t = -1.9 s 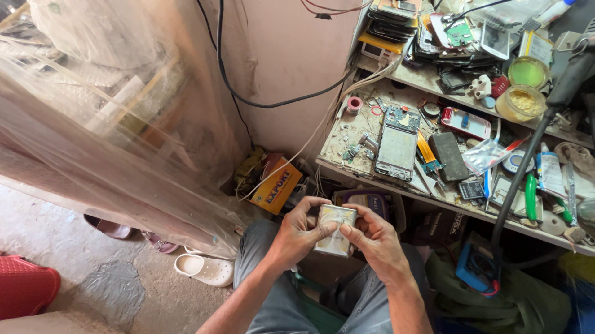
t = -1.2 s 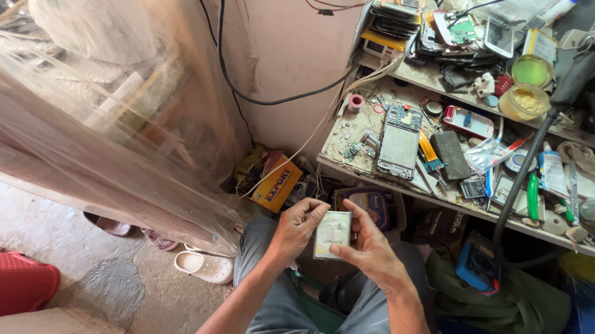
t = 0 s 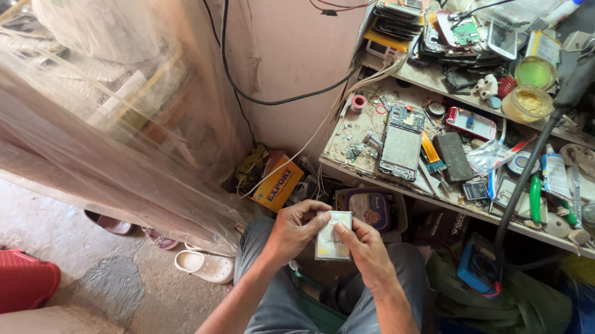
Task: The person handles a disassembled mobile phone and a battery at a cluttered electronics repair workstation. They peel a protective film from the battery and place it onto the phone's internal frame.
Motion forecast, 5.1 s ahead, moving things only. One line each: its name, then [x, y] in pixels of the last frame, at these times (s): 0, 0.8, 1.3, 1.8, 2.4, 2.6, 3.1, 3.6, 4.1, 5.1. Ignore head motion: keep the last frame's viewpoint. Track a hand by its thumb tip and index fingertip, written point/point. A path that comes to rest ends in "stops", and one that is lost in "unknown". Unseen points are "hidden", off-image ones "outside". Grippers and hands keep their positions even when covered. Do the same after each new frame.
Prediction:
silver phone battery: [334, 236] [315, 220] [315, 219] [315, 214] [318, 219] [319, 223] [320, 234] stops
left hand: [327, 216]/[330, 209] [317, 210]/[316, 194] [316, 214]/[312, 190] [311, 219]/[313, 207] [315, 213]/[313, 195] [314, 216]/[314, 193] [319, 214]/[320, 208] [321, 214]/[321, 210] [320, 211]/[320, 209] [320, 224]/[320, 203]
right hand: [339, 225]/[329, 222] [328, 223]/[324, 214] [330, 221]/[326, 213] [338, 212]/[330, 209] [313, 236]/[331, 195] [315, 229]/[327, 201] [326, 223]/[326, 212] [329, 223]/[327, 214] [336, 224]/[330, 212] [332, 224]/[332, 210]

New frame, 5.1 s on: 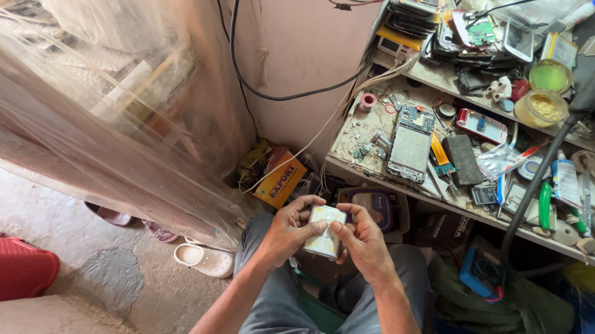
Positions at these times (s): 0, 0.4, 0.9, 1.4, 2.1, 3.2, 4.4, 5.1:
silver phone battery: [324, 231] [327, 228] [322, 224] [320, 228] [333, 231] [327, 235] [307, 224] [306, 222]
left hand: [325, 224]/[325, 202] [328, 223]/[324, 202] [308, 248]/[318, 240] [316, 224]/[318, 208] [311, 246]/[322, 221] [328, 236]/[323, 207] [310, 218]/[304, 190] [309, 215]/[305, 191]
right hand: [336, 224]/[336, 209] [334, 224]/[333, 219] [338, 230]/[333, 210] [335, 226]/[328, 221] [349, 216]/[332, 227] [337, 236]/[339, 210] [357, 145]/[368, 150] [357, 143]/[364, 147]

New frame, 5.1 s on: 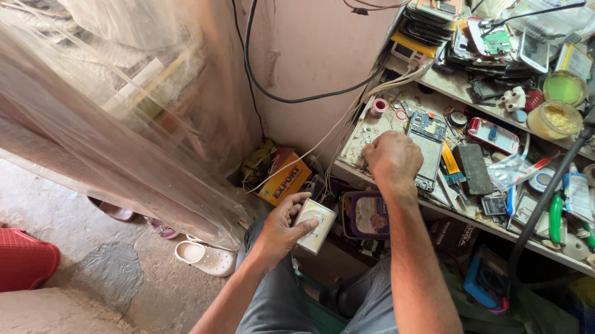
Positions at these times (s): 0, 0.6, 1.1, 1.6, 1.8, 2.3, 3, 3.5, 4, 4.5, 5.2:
silver phone battery: [312, 226] [312, 224] [311, 224] [314, 222] [317, 219] [327, 228] [324, 233] [325, 233] [321, 236] [319, 237] [317, 240]
tiny metal part: hidden hidden [376, 144] [385, 139] [380, 153] [368, 186] [351, 232] [346, 231] [341, 231] [339, 232] hidden
left hand: [316, 220]/[312, 195] [315, 218]/[312, 195] [314, 217]/[311, 195] [316, 215]/[313, 192] [318, 210]/[314, 186] [330, 217]/[333, 199] [326, 221]/[333, 204] [327, 223]/[332, 205] [325, 225]/[331, 208] [323, 224]/[330, 209] [322, 228]/[333, 215]
right hand: [367, 148]/[374, 152] [371, 147]/[374, 148] [366, 146]/[369, 144] [372, 131]/[376, 128] [378, 135]/[385, 126] [363, 214]/[360, 213] [352, 217]/[349, 209] [345, 218]/[344, 213] [340, 223]/[337, 220] [338, 226]/[338, 224] [334, 224]/[330, 227]

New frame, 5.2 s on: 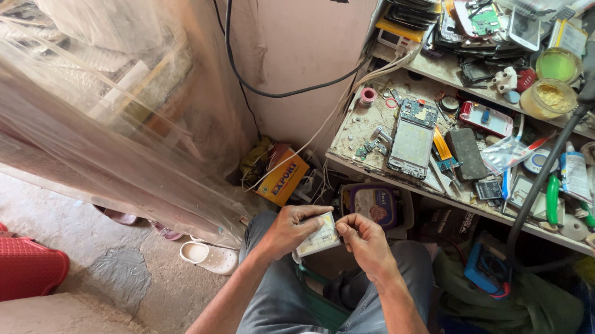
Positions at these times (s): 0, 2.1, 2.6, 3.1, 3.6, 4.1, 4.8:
silver phone battery: [316, 234] [314, 207] [317, 231] [316, 198] [314, 210] [326, 217] [341, 237]
left hand: [320, 221]/[331, 208] [312, 204]/[320, 191] [322, 216]/[331, 205] [313, 199]/[318, 193] [313, 198]/[318, 186] [321, 203]/[326, 191] [339, 255]/[332, 201]
right hand: [331, 216]/[328, 220] [316, 184]/[312, 185] [343, 211]/[333, 216] unknown

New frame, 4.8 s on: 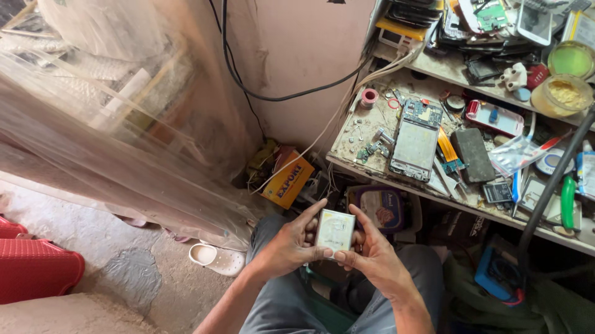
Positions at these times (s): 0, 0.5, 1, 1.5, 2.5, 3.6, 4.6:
silver phone battery: [334, 235] [338, 243] [341, 251] [342, 260] [342, 255] [343, 246] [359, 251]
left hand: [330, 253]/[324, 199] [335, 251]/[336, 211] [338, 237]/[341, 222] [342, 239]/[346, 230] [340, 241]/[342, 219] [338, 236]/[338, 215] [355, 259]/[353, 217]
right hand: [338, 254]/[351, 208] [343, 250]/[349, 220] [347, 242]/[348, 228] [352, 230]/[351, 236] [359, 231]/[348, 229] [350, 244]/[353, 219] [361, 259]/[367, 223]

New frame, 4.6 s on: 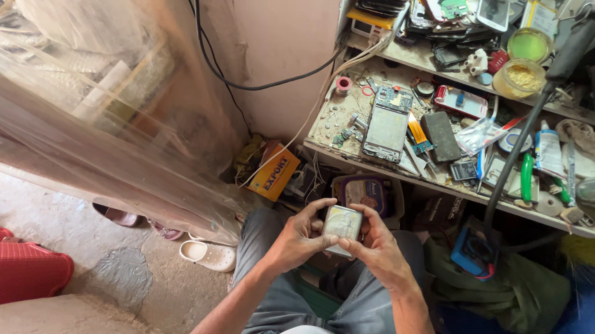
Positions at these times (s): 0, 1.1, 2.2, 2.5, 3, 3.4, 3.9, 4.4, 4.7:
silver phone battery: [340, 231] [371, 259] [377, 267] [377, 271] [385, 266] [386, 263] [355, 248] [332, 245] [328, 250]
yellow-green feather duster: [579, 252] [579, 252] [579, 252] [579, 252] [579, 252] [579, 252] [579, 252] outside outside
left hand: [336, 239]/[334, 200] [368, 239]/[366, 232] [377, 239]/[377, 239] [375, 247]/[376, 240] [373, 233]/[378, 234] [381, 248]/[382, 228] [358, 235]/[357, 219] [338, 228]/[335, 211] [336, 231]/[333, 214]
right hand: [341, 238]/[347, 206] [375, 238]/[375, 230] [384, 232]/[381, 232] [391, 242]/[382, 235] [398, 232]/[385, 223] [399, 217]/[384, 213] [517, 240]/[511, 244] outside outside

